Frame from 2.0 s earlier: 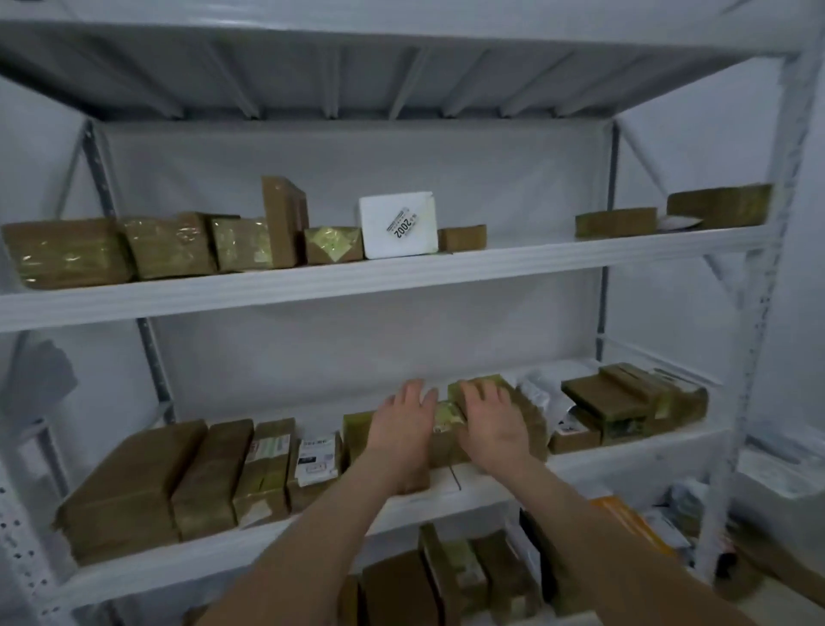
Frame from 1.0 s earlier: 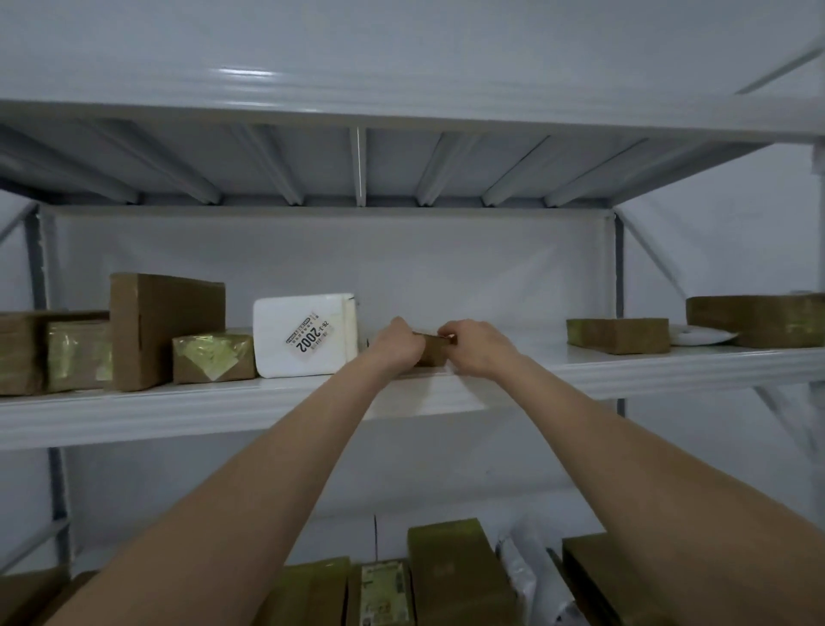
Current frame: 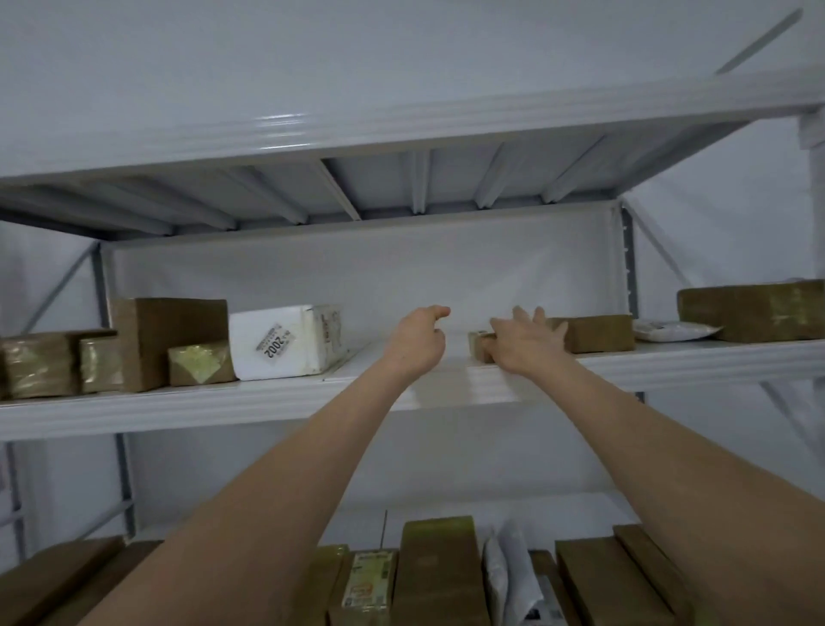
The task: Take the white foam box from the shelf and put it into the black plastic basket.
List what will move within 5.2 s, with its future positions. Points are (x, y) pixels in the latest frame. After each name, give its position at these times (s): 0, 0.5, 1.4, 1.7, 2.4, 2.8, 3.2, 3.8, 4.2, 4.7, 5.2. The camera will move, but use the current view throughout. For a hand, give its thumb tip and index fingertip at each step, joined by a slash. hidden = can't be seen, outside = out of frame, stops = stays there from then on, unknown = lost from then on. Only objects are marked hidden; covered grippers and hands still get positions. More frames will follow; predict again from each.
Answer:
white foam box: (284, 341) (281, 342) (303, 306) (317, 374) (351, 605) outside outside outside outside outside outside
left hand: (429, 329)/(441, 305) (231, 315)/(209, 300) (268, 314)/(243, 313) (278, 400)/(276, 388) outside/(301, 611) outside outside outside outside outside outside
right hand: (489, 336)/(495, 326) (278, 325)/(328, 297) (336, 330)/(361, 333) (370, 418)/(369, 415) outside outside outside outside outside outside outside

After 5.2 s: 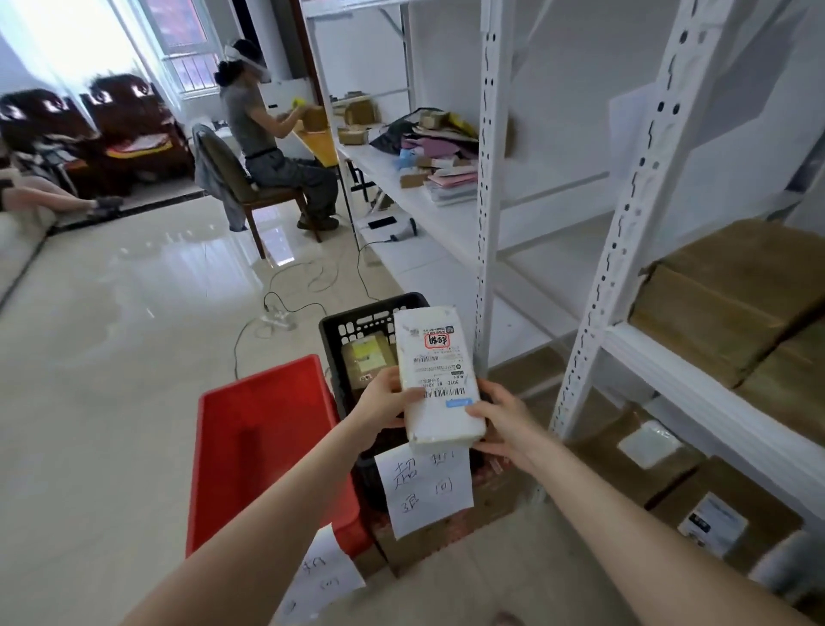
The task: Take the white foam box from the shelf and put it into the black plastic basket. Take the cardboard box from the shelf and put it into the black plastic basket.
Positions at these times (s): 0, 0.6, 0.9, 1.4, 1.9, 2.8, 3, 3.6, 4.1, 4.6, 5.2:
white foam box: (438, 376) (414, 343) (395, 337) (403, 350) (396, 343) (412, 345) (410, 341) (412, 343) (412, 343) hidden hidden
left hand: (422, 390)/(417, 372) (405, 357)/(392, 341) (382, 346)/(363, 329) (387, 362)/(384, 328) (397, 338)/(388, 337) (403, 345)/(403, 344) (397, 344)/(391, 332) (453, 346)/(469, 328) (710, 456)/(771, 418) unknown
right hand: (464, 412)/(469, 383) (425, 354)/(432, 342) (394, 352)/(398, 342) (403, 327)/(414, 307) (400, 328)/(412, 329) (418, 340)/(422, 331) (427, 341)/(429, 322) (487, 353)/(507, 329) (810, 527)/outside unknown

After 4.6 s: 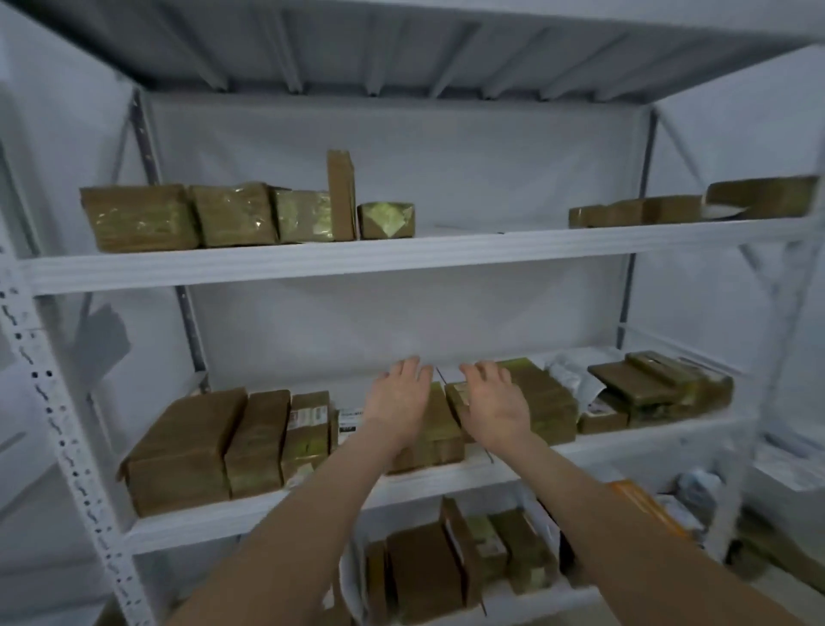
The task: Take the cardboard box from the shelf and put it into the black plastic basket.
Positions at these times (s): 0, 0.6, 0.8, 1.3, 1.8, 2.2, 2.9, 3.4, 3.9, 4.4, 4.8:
small box with yellow tape patch: (387, 219) (402, 224) (407, 224) (430, 220) (426, 224) (482, 177) (517, 196) (532, 219) stops
flat brown cardboard mailer box: (342, 195) (342, 195) (342, 195) (342, 195) (342, 195) (342, 195) (342, 195) (342, 195) (344, 200) (414, 206) (449, 183)
left hand: (413, 401)/(426, 356) (404, 192)/(385, 177) (407, 191)/(389, 184) (426, 196)/(402, 189) (435, 186)/(419, 199) (492, 167)/(476, 153) (539, 192)/(544, 189) (494, 203)/(485, 180) (337, 159)/(305, 145) (405, 202)/(408, 187) (417, 211)/(375, 198)
right hand: (461, 399)/(463, 362) (436, 212)/(439, 189) (431, 211)/(429, 206) (473, 198)/(477, 189) (456, 180)/(460, 197) (522, 194)/(522, 187) (555, 198)/(565, 172) (523, 204)/(528, 175) (365, 168)/(377, 159) (444, 197)/(449, 205) (482, 214)/(490, 209)

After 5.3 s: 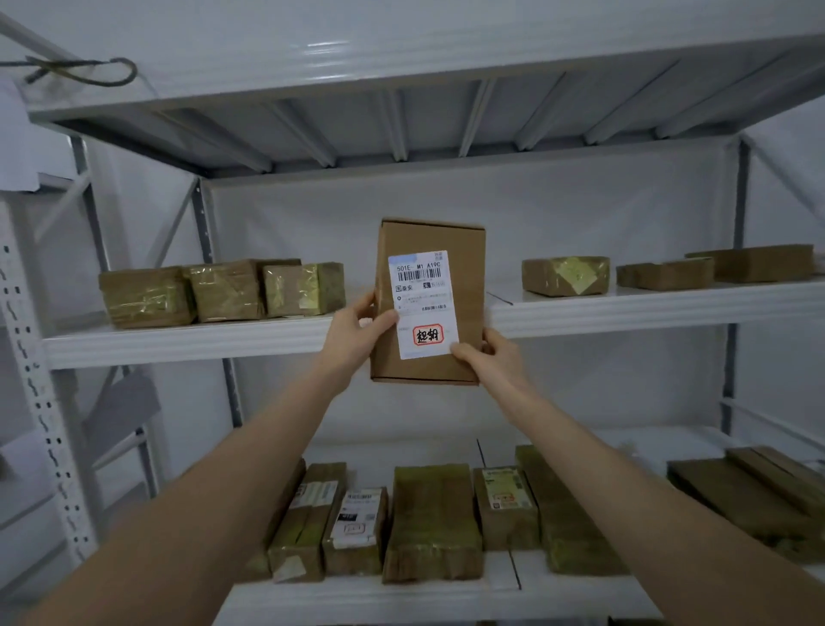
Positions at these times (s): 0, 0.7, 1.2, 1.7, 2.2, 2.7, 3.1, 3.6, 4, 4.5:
flat brown cardboard mailer box: (429, 301) (275, 561) outside outside outside outside outside outside outside hidden
left hand: (394, 310)/(391, 291) (228, 596)/(215, 565) outside outside outside outside outside outside outside/(81, 600) (220, 438)/(238, 398)
right hand: (452, 345)/(459, 331) (304, 582)/(316, 549) outside outside outside outside outside outside (108, 616)/(129, 573) (269, 428)/(275, 393)

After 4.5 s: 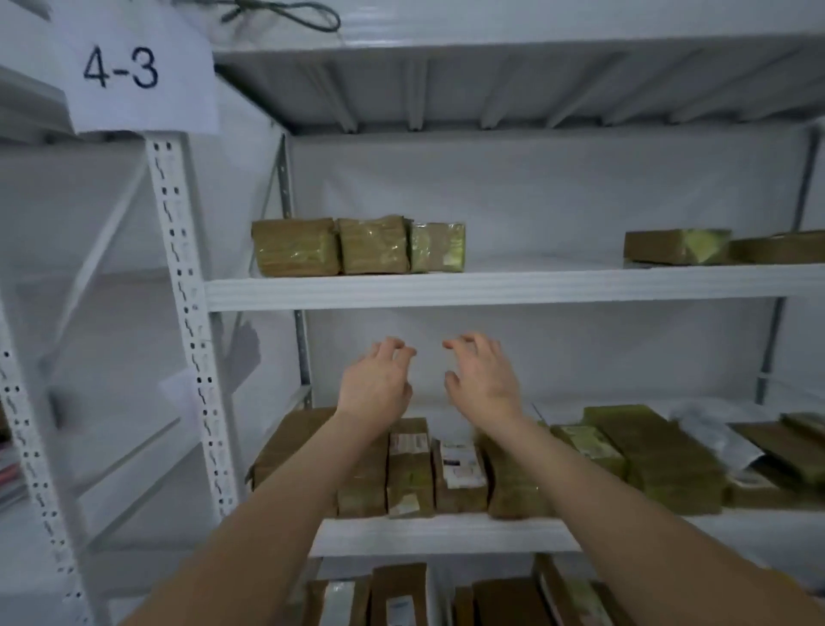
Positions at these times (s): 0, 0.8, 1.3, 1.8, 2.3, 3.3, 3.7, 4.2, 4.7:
small yellow-taped cube box: (437, 247) (469, 238) (537, 198) (563, 211) (581, 213) (580, 243) stops
taped cardboard box with white label: (374, 245) (374, 245) (374, 245) (374, 245) (374, 245) (404, 244) (387, 237) (434, 217) (495, 207)
left hand: (403, 376)/(411, 342) (459, 212)/(442, 225) (534, 207)/(508, 196) (537, 232)/(542, 179) (572, 221)/(575, 191) (406, 218)/(396, 185) (374, 214)/(353, 204) (411, 217)/(405, 216) (469, 220)/(460, 213)
right hand: (449, 368)/(446, 338) (480, 246)/(485, 228) (555, 220)/(573, 199) (586, 218)/(601, 205) (601, 231)/(622, 181) (414, 232)/(421, 199) (405, 224)/(409, 217) (458, 215)/(466, 227) (505, 233)/(516, 226)

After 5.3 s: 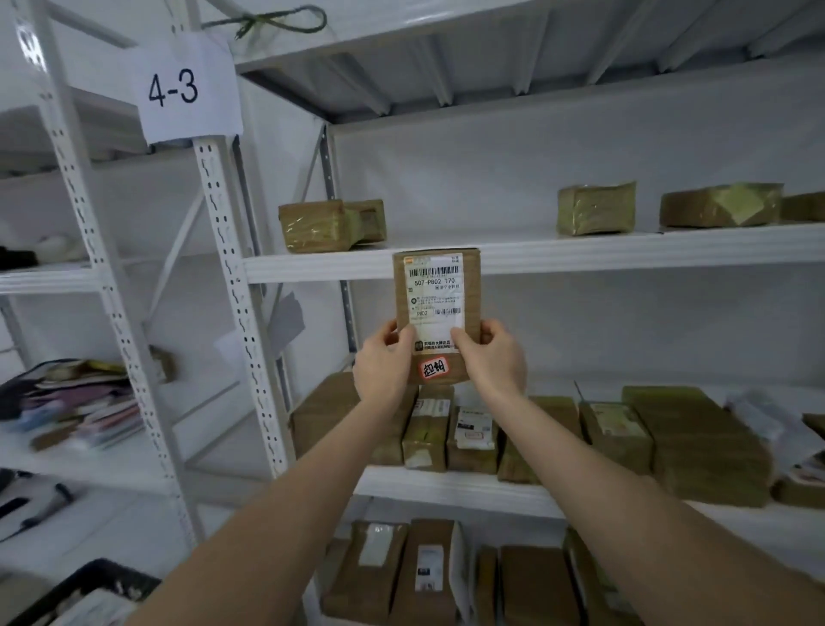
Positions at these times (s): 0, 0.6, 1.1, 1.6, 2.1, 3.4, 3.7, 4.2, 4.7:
taped cardboard box with white label: (438, 314) (296, 470) (105, 562) outside outside outside hidden hidden hidden
left hand: (409, 324)/(409, 324) (271, 482)/(277, 478) (69, 581)/(81, 579) outside outside (217, 505)/(222, 477) (295, 457)/(295, 428) (335, 334)/(339, 307) (286, 210)/(259, 197)
right hand: (455, 324)/(466, 327) (313, 476)/(324, 470) (114, 572)/(143, 547) outside/(148, 618) outside (250, 499)/(259, 473) (318, 459)/(328, 427) (362, 335)/(366, 304) (328, 237)/(356, 212)

